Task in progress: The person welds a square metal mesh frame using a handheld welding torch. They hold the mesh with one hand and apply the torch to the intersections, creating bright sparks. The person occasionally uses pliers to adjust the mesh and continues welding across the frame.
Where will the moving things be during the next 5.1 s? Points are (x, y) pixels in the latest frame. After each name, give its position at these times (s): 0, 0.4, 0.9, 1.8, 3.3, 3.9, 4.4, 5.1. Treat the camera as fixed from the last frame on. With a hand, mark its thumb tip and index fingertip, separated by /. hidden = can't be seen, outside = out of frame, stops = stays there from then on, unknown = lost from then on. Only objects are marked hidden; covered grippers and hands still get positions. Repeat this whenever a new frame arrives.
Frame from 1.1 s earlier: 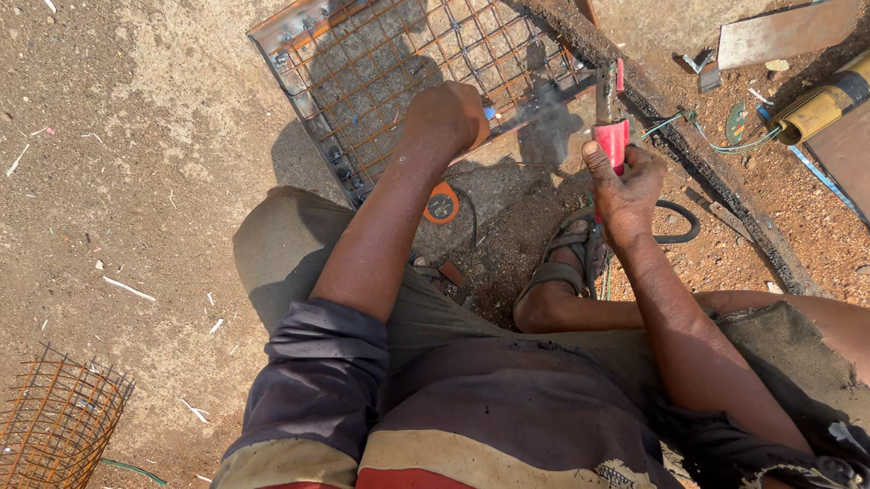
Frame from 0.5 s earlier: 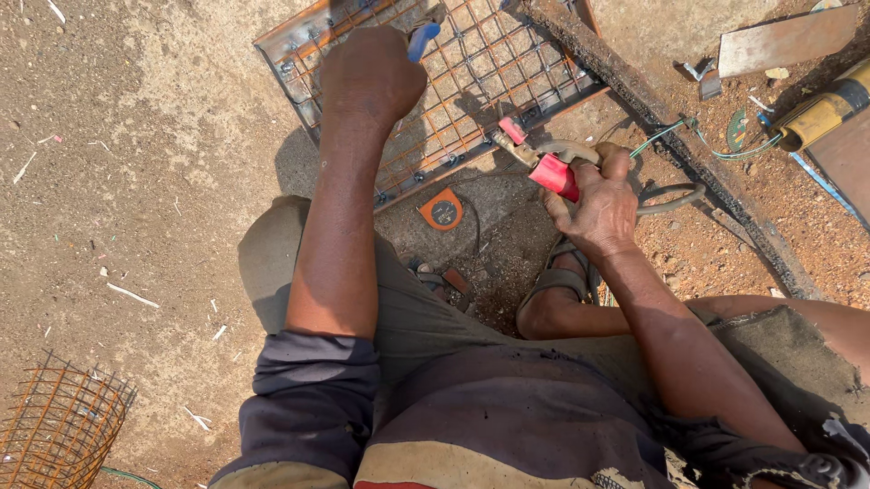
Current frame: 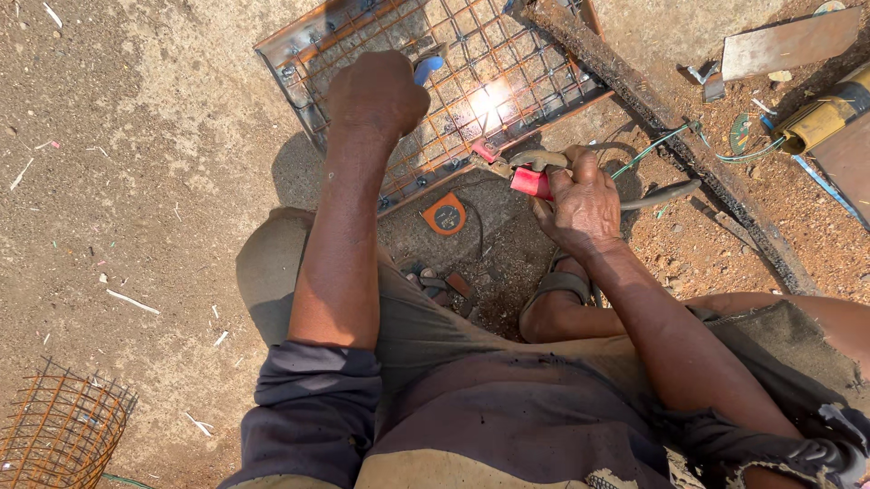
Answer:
red welding electrode holder: (530, 182) (531, 185) (533, 182) (531, 184) (530, 186) (533, 187) (599, 120) (567, 121)
blue-handled pliers: (427, 65) (431, 69) (431, 71) (431, 71) (434, 76) (433, 79) (432, 81) (435, 95)
left hand: (406, 93)/(405, 90) (410, 92)/(405, 89) (411, 90)/(405, 87) (412, 93)/(405, 92) (419, 93)/(410, 98) (413, 101)/(409, 99) (410, 101)/(406, 100) (404, 113)/(404, 114)
right hand: (535, 208)/(550, 171) (536, 209)/(551, 171) (538, 209)/(553, 169) (538, 210)/(553, 172) (538, 211)/(551, 169) (541, 213)/(555, 174) (577, 136)/(601, 131) (555, 133)/(568, 153)

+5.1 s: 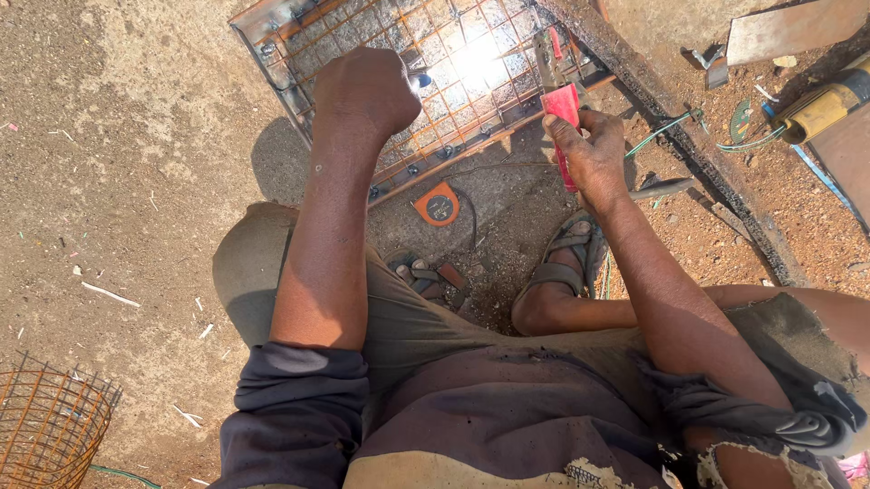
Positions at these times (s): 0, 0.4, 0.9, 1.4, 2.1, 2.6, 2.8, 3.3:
blue-handled pliers: (421, 77) (420, 77) (418, 76) (417, 81) (418, 80) (420, 80) (420, 83) (341, 57)
left hand: (389, 96)/(389, 98) (389, 95)/(388, 101) (384, 95)/(387, 101) (386, 98)/(387, 104) (383, 99)/(387, 108) (385, 99)/(388, 107) (387, 101)/(388, 107) (320, 86)/(319, 88)
right hand: (547, 119)/(560, 139) (546, 122)/(557, 136) (552, 118)/(557, 131) (546, 125)/(551, 135) (553, 119)/(559, 123) (547, 128)/(553, 141) (547, 129)/(552, 141) (546, 121)/(575, 97)

